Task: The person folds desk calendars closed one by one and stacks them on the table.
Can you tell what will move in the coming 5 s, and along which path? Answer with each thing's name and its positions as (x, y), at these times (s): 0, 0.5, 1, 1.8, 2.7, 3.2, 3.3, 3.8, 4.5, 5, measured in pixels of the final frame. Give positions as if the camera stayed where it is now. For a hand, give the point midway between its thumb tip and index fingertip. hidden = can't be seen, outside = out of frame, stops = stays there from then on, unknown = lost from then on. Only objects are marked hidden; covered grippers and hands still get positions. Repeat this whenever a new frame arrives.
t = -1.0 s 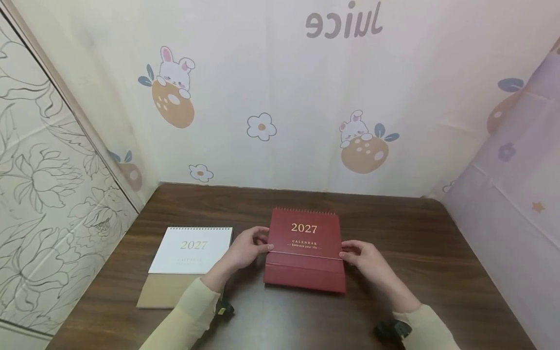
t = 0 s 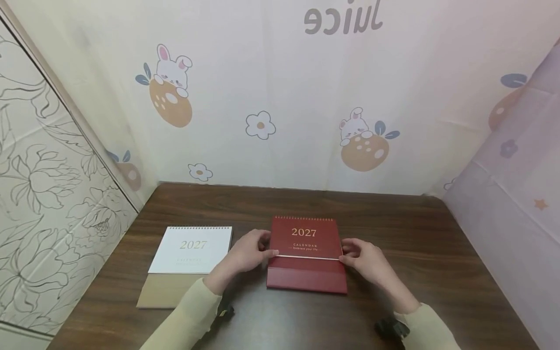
left hand: (284, 245) (293, 259) (302, 272) unknown
right hand: (349, 252) (340, 265) (333, 277) (332, 278) (349, 260) (349, 263) (349, 263) (351, 263) (347, 246) (343, 245)

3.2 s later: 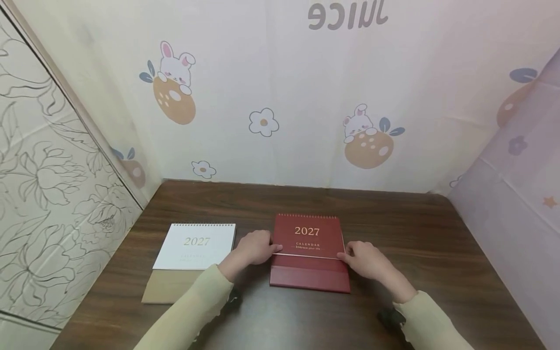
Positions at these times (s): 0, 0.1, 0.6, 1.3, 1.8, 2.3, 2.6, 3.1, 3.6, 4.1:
red 2027 desk calendar: (309, 252) (308, 252) (310, 248) (308, 246) (304, 247) (282, 246) (262, 249) (233, 254) (206, 262) (194, 265)
left hand: (285, 251) (285, 251) (287, 242) (283, 235) (279, 236) (258, 235) (239, 236) (210, 239) (183, 245) (174, 247)
right hand: (352, 261) (352, 261) (354, 261) (350, 244) (346, 243) (325, 244) (305, 246) (271, 251) (248, 256) (236, 260)

